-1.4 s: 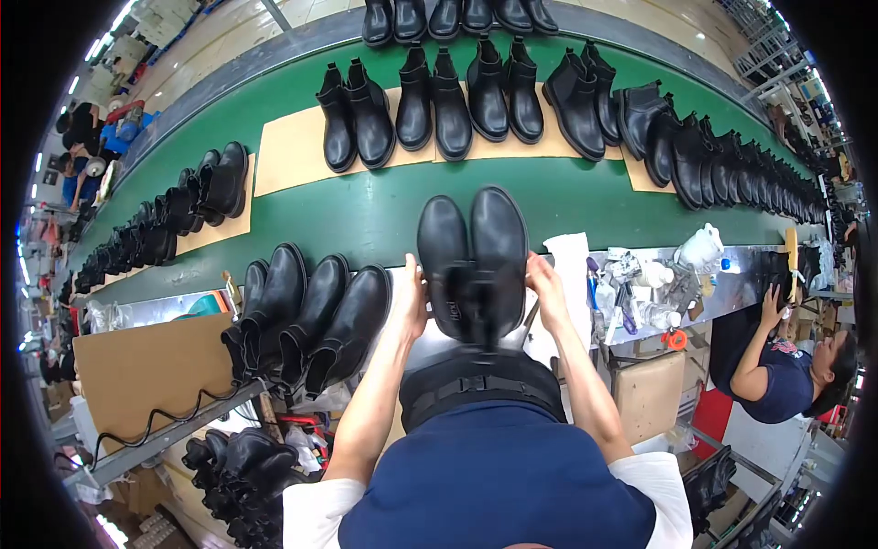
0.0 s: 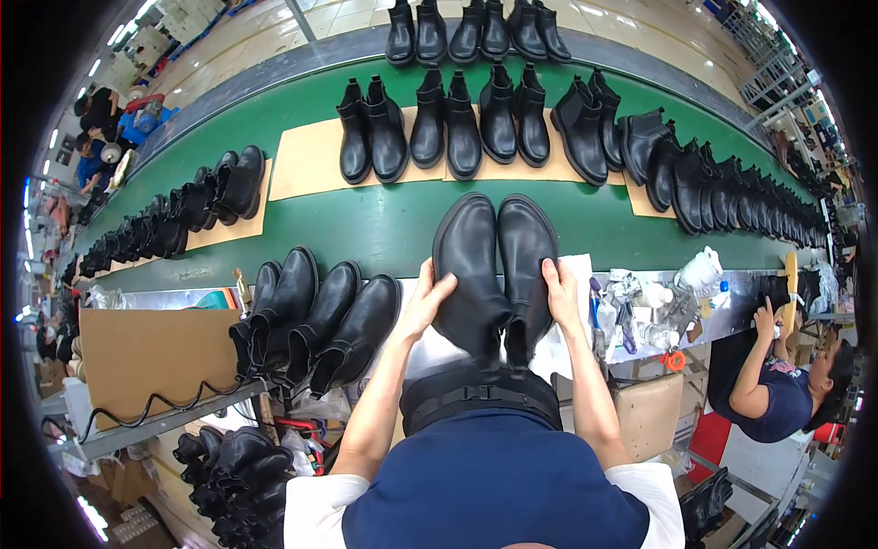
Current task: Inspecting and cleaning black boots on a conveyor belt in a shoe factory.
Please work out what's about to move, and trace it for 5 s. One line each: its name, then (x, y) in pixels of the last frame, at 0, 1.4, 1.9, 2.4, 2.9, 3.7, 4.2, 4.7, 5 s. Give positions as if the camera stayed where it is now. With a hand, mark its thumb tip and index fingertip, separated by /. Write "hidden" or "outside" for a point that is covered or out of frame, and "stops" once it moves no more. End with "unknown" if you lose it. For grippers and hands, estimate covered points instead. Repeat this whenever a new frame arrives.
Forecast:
black ankle boot: (468, 274) (441, 307) (411, 315) (436, 328) (446, 331) (428, 295) (374, 248) (254, 140) (264, 152)
black ankle boot: (528, 274) (508, 302) (531, 313) (533, 318) (535, 322) (484, 299) (419, 263) (279, 147) (288, 147)
left hand: (445, 275)/(439, 258) (456, 282)/(406, 260) (414, 255)/(431, 261) (429, 275)/(465, 265) (426, 272)/(474, 274) (444, 289)/(429, 290) (383, 290)/(382, 286) (271, 158)/(268, 155) (346, 107)/(331, 100)
right hand: (549, 260)/(541, 270) (491, 279)/(525, 252) (536, 266)/(511, 263) (563, 270)/(505, 258) (551, 276)/(503, 260) (498, 288)/(505, 289) (494, 296)/(500, 280) (500, 347)/(512, 298) (510, 354)/(519, 305)

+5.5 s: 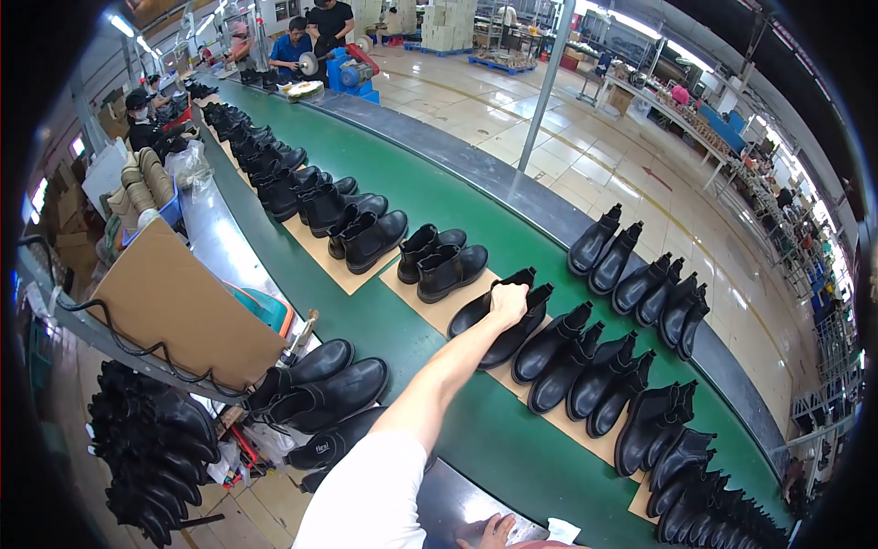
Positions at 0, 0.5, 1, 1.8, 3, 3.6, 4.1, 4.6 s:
black ankle boot: (516, 329) (499, 418) (464, 502) (464, 502) (463, 503) (485, 496) (501, 460) (489, 475)
black ankle boot: (480, 309) (557, 406) (485, 508) (483, 508) (519, 526) (527, 518) (533, 481) (521, 498)
left hand: (520, 297)/(520, 296) (525, 463)/(528, 457) (469, 492)/(476, 479) (466, 475)/(471, 482) (479, 504)/(495, 499) (463, 500)/(474, 463) (477, 456)/(474, 466) (468, 466)/(474, 475)
right hand: (469, 539)/(496, 519) (567, 510)/(563, 497) (506, 527)/(497, 519) (516, 522)/(494, 511) (538, 525)/(518, 514) (544, 522)/(558, 511) (549, 507)/(534, 502) (539, 519)/(529, 510)

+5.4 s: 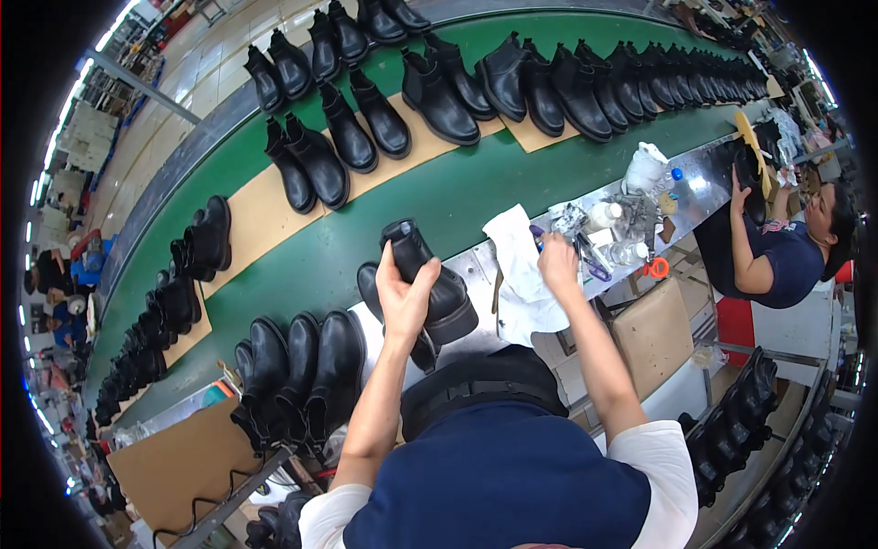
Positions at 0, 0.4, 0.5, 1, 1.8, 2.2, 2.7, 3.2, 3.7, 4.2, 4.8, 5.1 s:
black ankle boot: (384, 305) (384, 305) (384, 305) (384, 305) (384, 305) (384, 305) (384, 305) (384, 305) (408, 316) (381, 327) (385, 330) (350, 313)
black ankle boot: (432, 285) (436, 269) (438, 267) (441, 261) (450, 258) (453, 258) (456, 259) (449, 267) (435, 286) stops
purple-handled pen tool: (539, 239) (553, 210) (533, 219) (509, 256) (513, 239) (511, 230) (503, 222) (541, 226) (540, 244) stops
left hand: (439, 258)/(423, 239) (429, 243)/(424, 228) (431, 239)/(426, 225) (432, 232)/(427, 222) (441, 228)/(433, 218) (444, 229)/(436, 219) (451, 229)/(441, 219) (468, 259)/(452, 253) (408, 275)/(359, 273) (359, 289)/(343, 262) (364, 309)/(351, 256) (360, 308)/(301, 266)
right hand: (546, 249)/(545, 245) (540, 219)/(543, 214) (529, 220)/(530, 212) (466, 280)/(465, 270) (467, 272)/(470, 265) (469, 266)/(473, 262) (469, 267)/(476, 263) (508, 254)/(511, 255) (541, 278)/(550, 269) stops

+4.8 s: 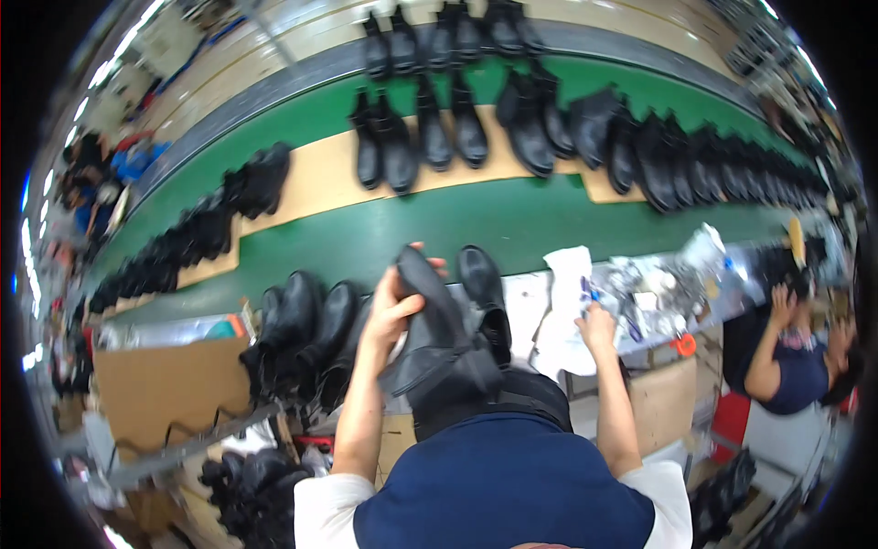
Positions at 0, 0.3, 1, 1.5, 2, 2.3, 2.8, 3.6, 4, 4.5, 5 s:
black ankle boot: (436, 329) (411, 303) (428, 307) (437, 308) (439, 308) (440, 309) (433, 304) (404, 316) (389, 315) stops
white cloth: (562, 346) (562, 346) (563, 350) (567, 349) (555, 367) (630, 386) (631, 354) (484, 394) (449, 379) (447, 371) (450, 369)
left hand: (422, 303)/(417, 247) (416, 301)/(369, 242) (422, 308)/(388, 286) (429, 307)/(394, 285) (428, 301)/(391, 287) (425, 304)/(397, 274) (409, 327)/(383, 298) (405, 360)/(383, 320) stops
right hand: (575, 323)/(588, 313) (581, 320)/(591, 312) (542, 342)/(559, 333) (550, 327)/(559, 317) (553, 343)/(559, 338) (632, 362)/(627, 359) (660, 332)/(666, 316) (455, 360)/(438, 319) (411, 354)/(409, 317) (412, 341)/(409, 319) (413, 338)/(410, 320)

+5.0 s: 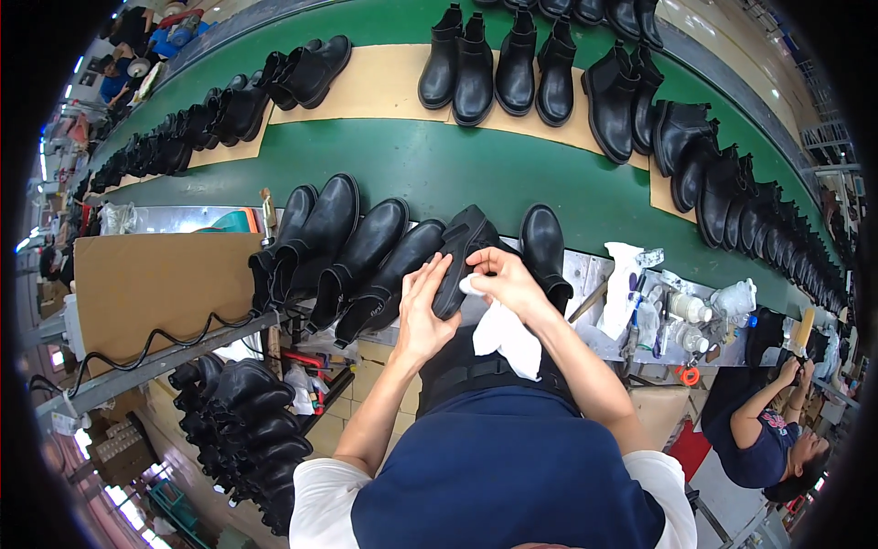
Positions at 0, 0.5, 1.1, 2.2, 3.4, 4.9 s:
black ankle boot: (465, 254) (465, 253) (470, 255) (477, 276) (499, 288) (441, 277)
white cloth: (506, 335) (498, 323) (490, 351) (585, 330) stops
white cloth: (620, 284) (620, 284) (620, 284) (620, 284) (663, 317) (479, 303)
left hand: (453, 312)/(450, 258) (453, 311)/(450, 257) (455, 310)/(448, 256) (440, 305)/(439, 250) (462, 295)/(457, 245) (430, 307)/(433, 257)
right hand: (468, 287)/(468, 265) (473, 265)/(473, 269) (459, 298)/(464, 301) (597, 290)/(594, 284) (693, 315)/(698, 314) (451, 274)/(451, 255)

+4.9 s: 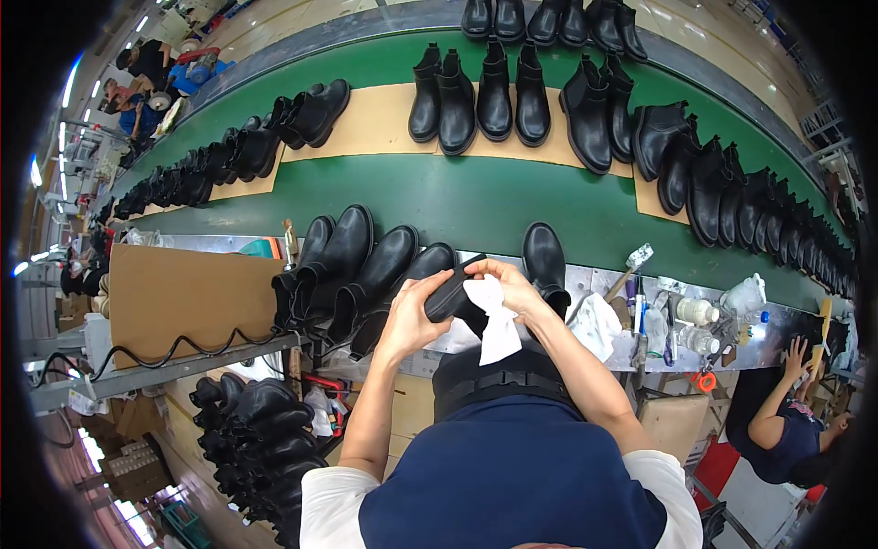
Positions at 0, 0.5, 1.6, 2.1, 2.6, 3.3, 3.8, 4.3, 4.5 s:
black ankle boot: (456, 291) (459, 288) (475, 273) (499, 269) (481, 290) (482, 265) (470, 230) (334, 85) (348, 105)
black ankle boot: (546, 268) (546, 268) (546, 284) (604, 283) (589, 299) (566, 299) (513, 254) (366, 97) (391, 81)
white cloth: (494, 318) (490, 313) (653, 335) stops
left hand: (446, 322)/(448, 274) (448, 319)/(453, 274) (491, 253)/(459, 217) (470, 223)/(506, 206) (528, 241)/(502, 208) (503, 283)/(478, 306) (471, 269)/(468, 246) (339, 108)/(328, 107) (388, 69)/(369, 61)
right hand: (466, 292)/(465, 275) (472, 283)/(469, 273) (526, 275)/(569, 227) (641, 250)/(583, 224) (621, 278)/(564, 246) (572, 263)/(574, 243) (559, 269)/(573, 253) (537, 330)/(556, 280) (542, 334)/(562, 285)

